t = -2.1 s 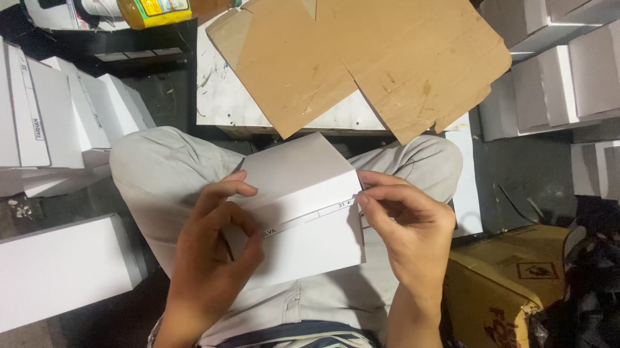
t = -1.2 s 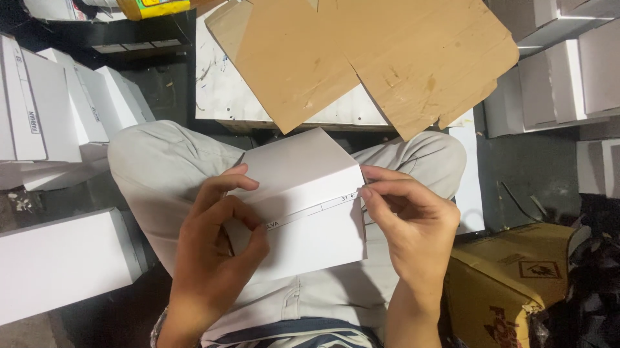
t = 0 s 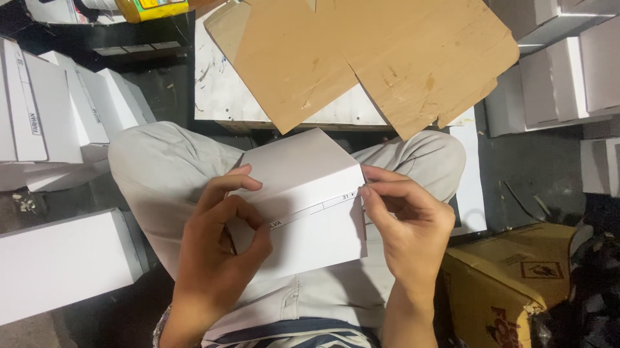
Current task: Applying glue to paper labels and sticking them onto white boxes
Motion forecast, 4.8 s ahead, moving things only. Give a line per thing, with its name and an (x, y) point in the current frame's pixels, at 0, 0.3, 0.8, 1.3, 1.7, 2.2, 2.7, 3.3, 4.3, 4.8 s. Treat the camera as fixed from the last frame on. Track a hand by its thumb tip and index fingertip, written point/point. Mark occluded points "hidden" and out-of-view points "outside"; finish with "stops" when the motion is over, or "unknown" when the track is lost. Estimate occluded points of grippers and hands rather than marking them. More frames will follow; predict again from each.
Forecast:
right hand: (363, 192)/(367, 191) (362, 191)/(368, 191) (362, 191)/(369, 191) (362, 192)/(368, 190) (362, 190)/(371, 194) (361, 193)/(370, 194) (364, 192)/(383, 185) (364, 192)/(390, 181) (345, 207)/(383, 179) (334, 206)/(377, 178)

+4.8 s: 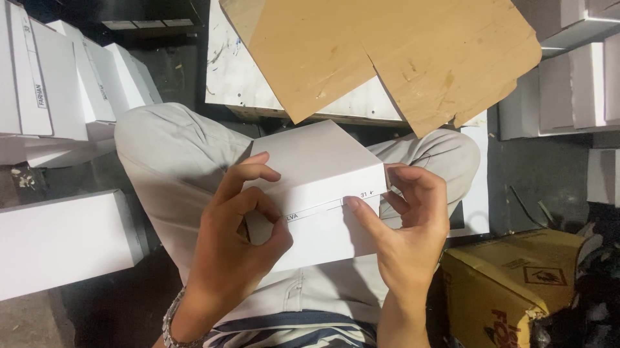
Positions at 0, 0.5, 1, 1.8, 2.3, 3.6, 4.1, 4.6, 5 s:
left hand: (280, 223)/(272, 232) (281, 223)/(273, 230) (280, 223)/(272, 231) (278, 221)/(271, 229) (277, 221)/(267, 232) (272, 220)/(262, 232) (274, 217)/(260, 225) stops
right hand: (352, 201)/(398, 175) (349, 203)/(398, 175) (344, 202)/(395, 174) (337, 204)/(391, 169) (331, 207)/(390, 165) (325, 205)/(385, 160) (324, 204)/(383, 158) (322, 205)/(385, 158) (314, 205)/(383, 155)

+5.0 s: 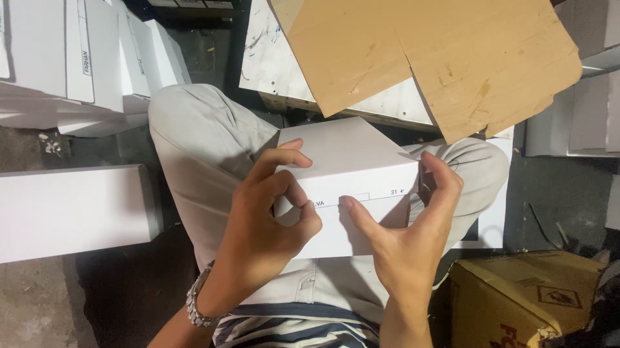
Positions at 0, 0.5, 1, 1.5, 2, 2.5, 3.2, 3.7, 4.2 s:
left hand: (307, 205)/(296, 215) (307, 206)/(297, 214) (304, 205)/(289, 217) (303, 206)/(287, 216) (302, 203)/(289, 215) (303, 200)/(292, 210) (313, 201)/(295, 177) (311, 202)/(298, 173) (295, 196)/(303, 174)
right hand: (350, 199)/(425, 156) (342, 200)/(424, 153) (338, 200)/(421, 153) (338, 198)/(420, 151) (338, 196)/(420, 151) (340, 196)/(421, 148) (367, 196)/(410, 150) (441, 186)/(447, 159) (471, 193)/(454, 196)

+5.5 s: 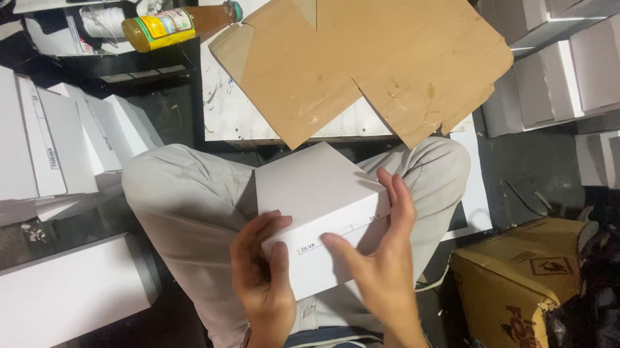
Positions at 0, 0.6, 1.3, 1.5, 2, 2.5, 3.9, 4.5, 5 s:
left hand: (278, 244)/(266, 220) (282, 244)/(277, 223) (273, 243)/(274, 223) (270, 242)/(277, 224) (267, 242)/(279, 225) (270, 243)/(285, 225) (268, 240)/(279, 223) (269, 240)/(262, 217) (270, 240)/(263, 218)
right hand: (327, 239)/(396, 177) (402, 226)/(429, 211) (317, 273)/(337, 224) (288, 290)/(292, 247) (296, 292)/(289, 253) (303, 291)/(302, 246) (300, 286)/(307, 242) (337, 272)/(351, 221) (325, 277)/(331, 233)

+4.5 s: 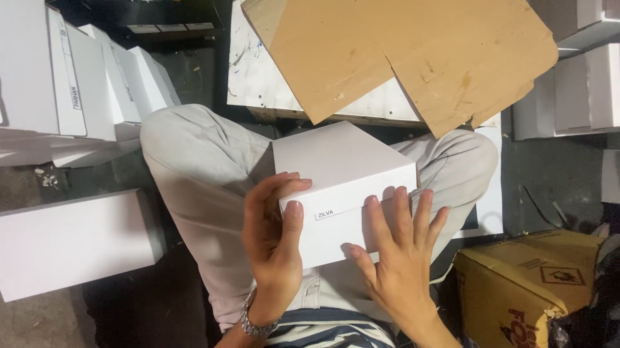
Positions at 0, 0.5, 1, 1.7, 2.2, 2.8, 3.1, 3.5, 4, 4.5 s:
printed paper label strip: (358, 205) (361, 205) (360, 205) (361, 205) (370, 208) stops
left hand: (292, 204)/(287, 181) (293, 204)/(288, 182) (294, 206)/(286, 182) (294, 205)/(286, 181) (304, 210)/(297, 187) (307, 214)/(298, 191) (309, 214)/(298, 192) (307, 214)/(296, 190) stops
right hand: (351, 249)/(372, 200) (338, 252)/(351, 209) (342, 250)/(351, 210) (343, 248)/(348, 213) (416, 248)/(384, 245) (366, 214)/(430, 175) (367, 214)/(431, 176) (374, 216)/(427, 174) (433, 230)/(421, 218) (348, 257)/(376, 213)

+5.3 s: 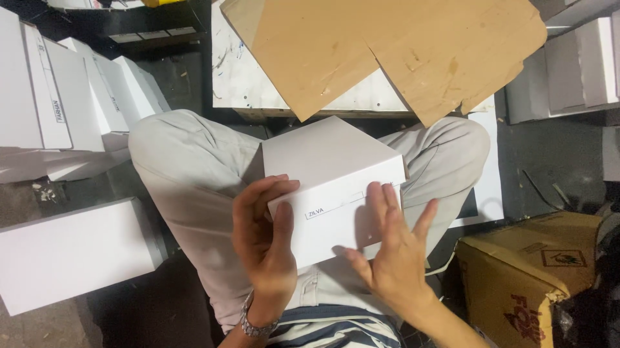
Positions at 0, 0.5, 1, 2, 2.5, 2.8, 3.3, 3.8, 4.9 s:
white cardboard box: (331, 189) (333, 189) (335, 189) (331, 190) (324, 223) (211, 314) (166, 306) (14, 296) outside
printed paper label strip: (350, 200) (352, 198) (352, 198) (349, 195) (372, 274) hidden hidden hidden hidden
left hand: (283, 205)/(274, 184) (283, 204)/(274, 183) (285, 205)/(277, 185) (282, 204)/(279, 186) (292, 329)/(297, 305) outside outside/(144, 317) (46, 326)/(46, 338) outside/(42, 295)
right hand: (343, 252)/(394, 208) (393, 225)/(440, 194) (398, 229)/(459, 186) (369, 224)/(398, 172) (422, 267)/(398, 226) unknown

